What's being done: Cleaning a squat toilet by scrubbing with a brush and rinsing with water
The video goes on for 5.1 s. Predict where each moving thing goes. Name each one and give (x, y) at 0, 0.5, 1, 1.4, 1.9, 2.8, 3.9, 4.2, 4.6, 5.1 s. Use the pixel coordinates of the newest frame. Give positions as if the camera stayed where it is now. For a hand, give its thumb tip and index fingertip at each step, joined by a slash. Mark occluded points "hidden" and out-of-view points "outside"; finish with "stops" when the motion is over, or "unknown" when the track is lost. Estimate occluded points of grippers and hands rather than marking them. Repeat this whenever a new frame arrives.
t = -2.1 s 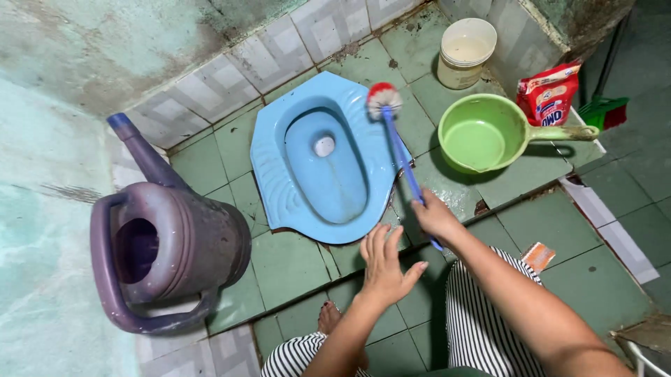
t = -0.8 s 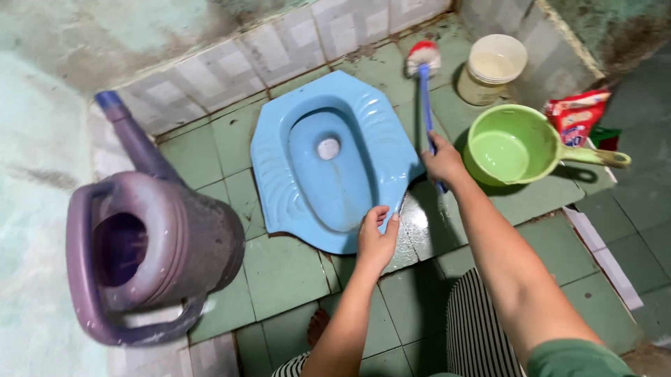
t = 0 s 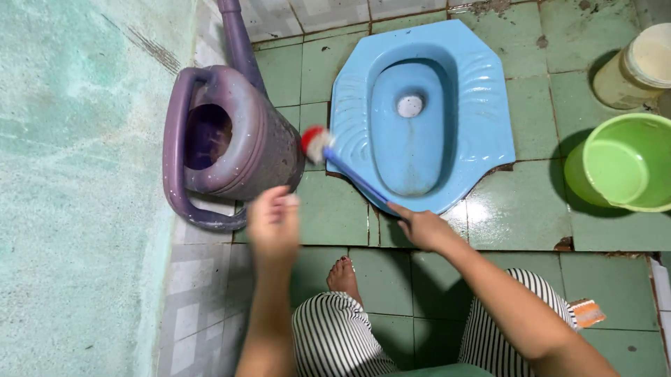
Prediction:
blue toilet brush with red and white head: (359, 182) (396, 165) (380, 153) (400, 135) (468, 175) (500, 346) outside (513, 376) (505, 340) (473, 227)
purple watering can: (233, 136) (241, 140) (236, 147) (241, 134) (257, 142) (272, 251) (289, 217) (225, 280) (169, 325) (162, 256)
left hand: (292, 201)/(284, 190) (188, 160)/(162, 159) (203, 166)/(190, 171) (224, 175)/(201, 182) (217, 162)/(211, 152) (296, 211)/(316, 184) (280, 206)/(318, 173) (262, 253)/(293, 217) (194, 235)/(218, 200) (135, 156)/(159, 127)
right hand: (402, 225)/(391, 207) (418, 212)/(413, 188) (395, 212)/(399, 188) (397, 200)/(406, 182) (446, 251)/(461, 235) outside outside outside outside (503, 325)/(505, 296)

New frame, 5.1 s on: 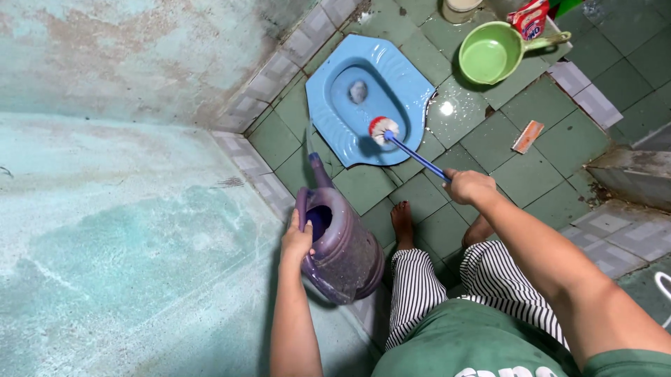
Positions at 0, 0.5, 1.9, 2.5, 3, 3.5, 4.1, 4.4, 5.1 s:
blue toilet brush with red and white head: (419, 159) (410, 181) (317, 139) (301, 149) (284, 128) (244, 155) (297, 153) (265, 145) (202, 142)
purple watering can: (340, 243) (322, 267) (318, 226) stops
left hand: (310, 224)/(298, 212) (296, 221)/(289, 213) (313, 226)/(300, 220) (308, 218)/(297, 213) (307, 216)/(297, 210) (311, 214)/(299, 208) (310, 216)/(300, 209) (307, 215)/(296, 209) (305, 218)/(294, 211)
right hand: (446, 184)/(446, 172) (439, 194)/(431, 184) (339, 161)/(338, 152) (317, 153)/(339, 164) (305, 140)/(302, 134) (259, 169)/(262, 163) (322, 166)/(329, 170) (302, 161)/(294, 152) (248, 162)/(241, 151)

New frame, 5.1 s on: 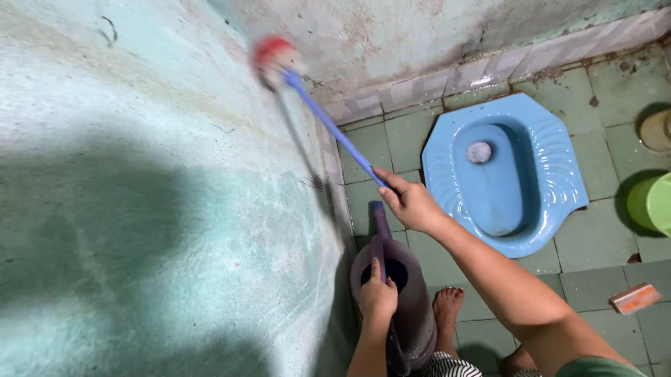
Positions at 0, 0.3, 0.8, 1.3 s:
blue toilet brush with red and white head: (338, 134) (155, 97) (372, 179) (428, 200)
purple watering can: (393, 291) (403, 312) (396, 293) (401, 290)
left hand: (387, 279)/(373, 259) (382, 282)/(380, 278) (388, 276)/(375, 257) (392, 274)/(378, 255)
right hand: (383, 191)/(376, 170) (334, 235)/(324, 199) (408, 227)/(401, 212) (443, 233)/(440, 220)

